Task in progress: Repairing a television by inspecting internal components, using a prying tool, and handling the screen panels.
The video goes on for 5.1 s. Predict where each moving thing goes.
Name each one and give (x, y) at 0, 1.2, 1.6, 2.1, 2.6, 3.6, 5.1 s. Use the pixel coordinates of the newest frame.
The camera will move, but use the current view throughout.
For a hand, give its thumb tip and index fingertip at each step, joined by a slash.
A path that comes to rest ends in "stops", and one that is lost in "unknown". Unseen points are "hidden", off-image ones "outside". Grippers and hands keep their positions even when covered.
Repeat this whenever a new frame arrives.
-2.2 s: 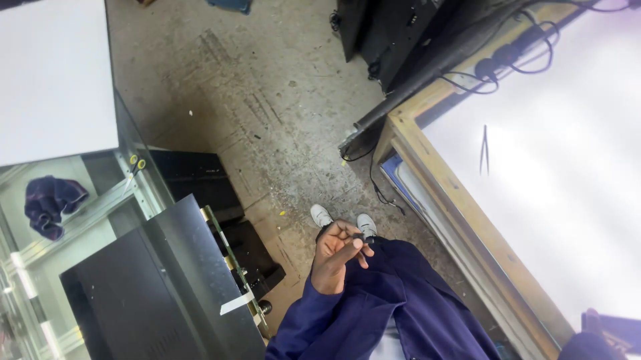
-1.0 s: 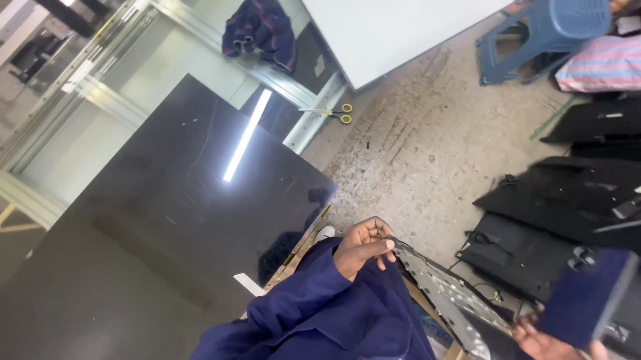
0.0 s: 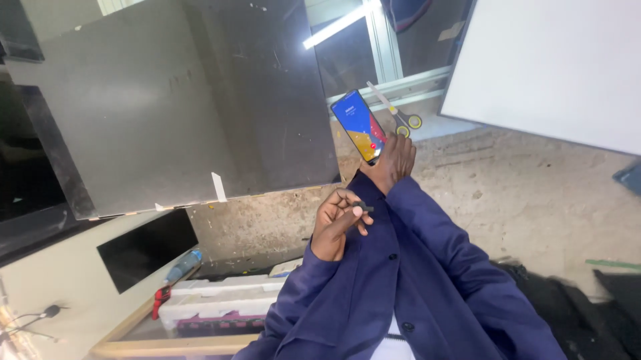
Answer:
smartphone: (359, 126) (446, 134) (446, 134) hidden hidden hidden hidden
small black plastic corner clip: (365, 208) outside outside outside outside outside outside
left hand: (359, 212)/(359, 205) outside outside outside outside outside outside
right hand: (362, 163)/(387, 138) outside outside outside outside outside outside

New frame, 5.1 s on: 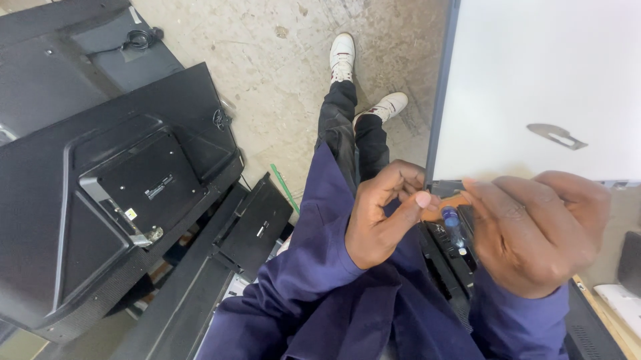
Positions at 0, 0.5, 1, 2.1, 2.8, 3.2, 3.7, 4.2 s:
left hand: (428, 193)/(427, 193) (430, 196)/(426, 191) (442, 186)/(447, 199) (451, 191)/(442, 192) (447, 191)/(424, 195) (444, 191)/(420, 197) (447, 190)/(421, 196) (445, 193)/(435, 191)
right hand: (459, 184)/(472, 180) (472, 169)/(473, 183) (475, 176)/(470, 178) (466, 174)/(470, 178) (461, 174)/(464, 177) (463, 181)/(467, 177) stops

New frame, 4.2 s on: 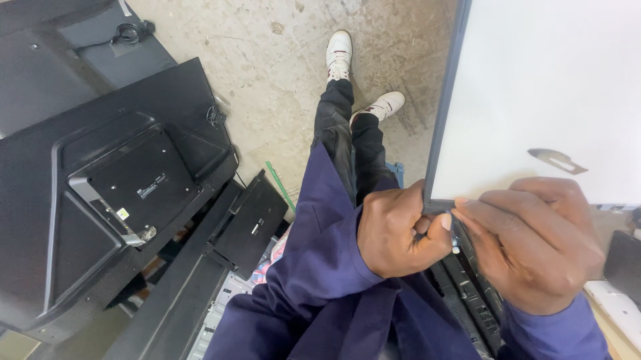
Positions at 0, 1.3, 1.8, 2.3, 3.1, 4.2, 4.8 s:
small black plastic corner clip: (438, 205) (453, 206) (454, 211) (463, 221) (451, 211) (438, 229) hidden
metal scalpel blade: (557, 160) (557, 160) (557, 160) (552, 165) (534, 165) (451, 286) (507, 331)
left hand: (443, 213)/(433, 210) (450, 207)/(432, 214) (453, 196)/(451, 208) (448, 209)/(455, 213) (451, 214)/(440, 213) (435, 189)/(437, 197) (411, 166)/(410, 163)
right hand: (461, 206)/(465, 201) (481, 214)/(477, 213) (480, 234)/(480, 225) (555, 167)/(572, 155) (543, 167)/(558, 175) (453, 289)/(450, 289) (507, 335)/(500, 335)

